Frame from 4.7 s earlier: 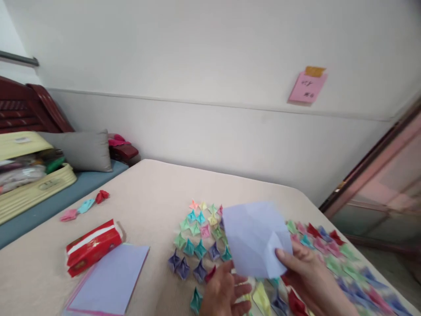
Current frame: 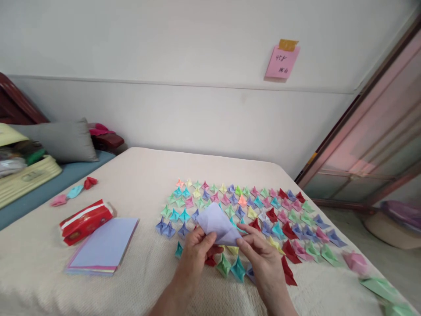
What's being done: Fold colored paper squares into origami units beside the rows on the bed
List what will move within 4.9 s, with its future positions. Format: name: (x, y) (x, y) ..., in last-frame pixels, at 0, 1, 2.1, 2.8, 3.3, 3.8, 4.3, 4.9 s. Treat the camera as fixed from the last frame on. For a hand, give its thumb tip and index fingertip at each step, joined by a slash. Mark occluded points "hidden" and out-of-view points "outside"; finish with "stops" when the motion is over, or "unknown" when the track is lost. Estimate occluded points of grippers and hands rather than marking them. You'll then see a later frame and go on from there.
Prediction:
lavender paper square: (218, 225) (229, 235) (226, 227) (234, 237) (229, 236) (229, 235) (225, 232) (227, 236)
left hand: (218, 232)/(221, 230) (227, 244)/(229, 243) (224, 237)/(215, 222) (234, 250)/(233, 249) (228, 243)/(228, 243) (227, 243)/(227, 244) (223, 238)/(222, 233) (225, 238)/(224, 229)
right hand: (238, 237)/(239, 250) (236, 241)/(236, 248) (238, 240)/(243, 248) (242, 240)/(244, 227) (245, 244)/(242, 243) (245, 245)/(240, 251) (248, 244)/(249, 240) (245, 246)/(244, 244)

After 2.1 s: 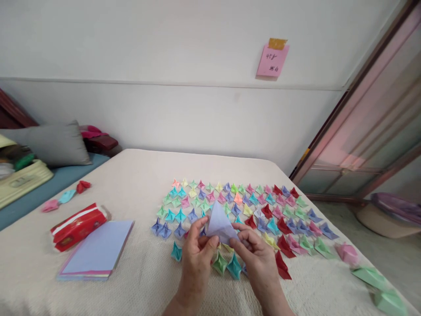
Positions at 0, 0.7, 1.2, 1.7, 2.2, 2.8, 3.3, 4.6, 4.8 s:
lavender paper square: (220, 225) (228, 234) (223, 234) (223, 233) (219, 230) (221, 234) (220, 234) (228, 245) (228, 246)
left hand: (218, 235)/(210, 221) (228, 248)/(227, 247) (223, 241)/(223, 241) (221, 241)/(222, 242) (217, 236)/(216, 231) (219, 236)/(218, 227) (219, 236)/(219, 228) (222, 235)/(224, 237) (224, 242)/(226, 240)
right hand: (231, 237)/(237, 245) (236, 237)/(237, 224) (238, 241)/(235, 240) (238, 242)/(233, 248) (241, 241)/(242, 236) (239, 242)/(237, 241) (238, 242)/(236, 247) (231, 244)/(231, 251) (232, 247)/(232, 253)

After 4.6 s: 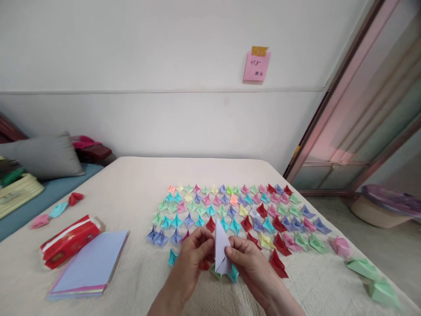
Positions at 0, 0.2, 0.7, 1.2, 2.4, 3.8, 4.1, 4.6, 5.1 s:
left hand: (215, 238)/(217, 240) (217, 246)/(219, 244) (214, 245)/(217, 243) (216, 248)/(220, 244) (219, 247)/(211, 225) (216, 251)/(216, 241) (220, 248)/(221, 246) (212, 248)/(219, 249) (207, 244)/(212, 247)
right hand: (224, 247)/(225, 254) (225, 249)/(226, 255) (232, 246)/(237, 256) (231, 244)/(236, 250) (228, 242)/(230, 229) (222, 250)/(215, 249) (223, 248)/(221, 250) (234, 250)/(226, 246) (233, 253)/(220, 247)

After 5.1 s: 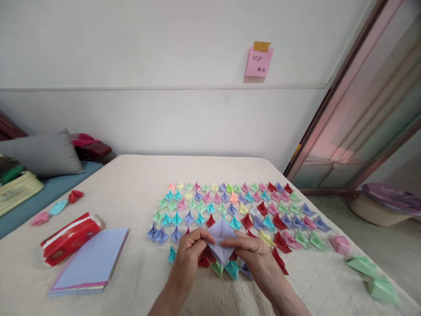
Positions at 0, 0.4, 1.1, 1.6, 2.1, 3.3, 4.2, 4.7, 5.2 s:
left hand: (208, 241)/(212, 244) (206, 238)/(209, 243) (214, 245)/(211, 236) (205, 235)/(210, 232) (213, 243)/(213, 240) (208, 243)/(211, 247) (218, 252)/(213, 251) (220, 253)/(217, 248) (214, 235)/(208, 246)
right hand: (233, 251)/(221, 245) (229, 254)/(217, 246) (226, 248)/(216, 240) (225, 247)/(216, 240) (224, 245)/(220, 239) (231, 247)/(222, 246) (225, 241)/(228, 252) (223, 244)/(222, 246) (220, 240)/(219, 247)

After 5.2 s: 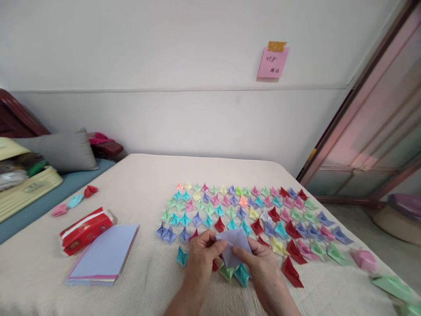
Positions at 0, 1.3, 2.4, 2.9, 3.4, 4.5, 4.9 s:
lavender paper square: (232, 246) (229, 233) (244, 256) (226, 242) (234, 240) (224, 249) (228, 254)
left hand: (225, 238)/(219, 249) (222, 238)/(219, 227) (228, 258)/(242, 247) (220, 242)/(222, 244) (233, 243)/(230, 244) (217, 240)/(221, 236) (219, 251)/(225, 252)
right hand: (232, 243)/(230, 251) (232, 240)/(234, 239) (241, 248)/(240, 227) (246, 230)/(235, 233) unknown

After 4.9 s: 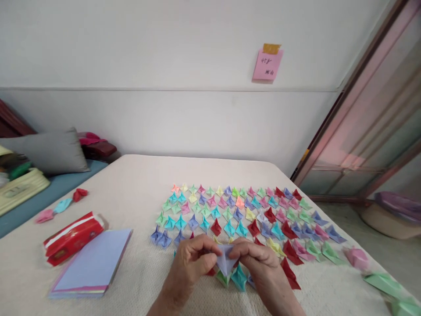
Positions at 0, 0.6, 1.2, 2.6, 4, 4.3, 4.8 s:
lavender paper square: (226, 260) (230, 254) (227, 254) (226, 254) (223, 249) (218, 244) (222, 243)
left hand: (217, 256)/(222, 257) (227, 254)/(224, 252) (224, 255)/(219, 235) (221, 245)/(220, 248) (228, 253)/(225, 259) (220, 243)/(221, 247) (220, 244)/(220, 253)
right hand: (234, 252)/(232, 259) (239, 244)/(233, 240) (235, 247)/(237, 253) (228, 251)/(227, 261) (227, 245)/(228, 256) (229, 244)/(231, 258) (231, 248)/(229, 248)

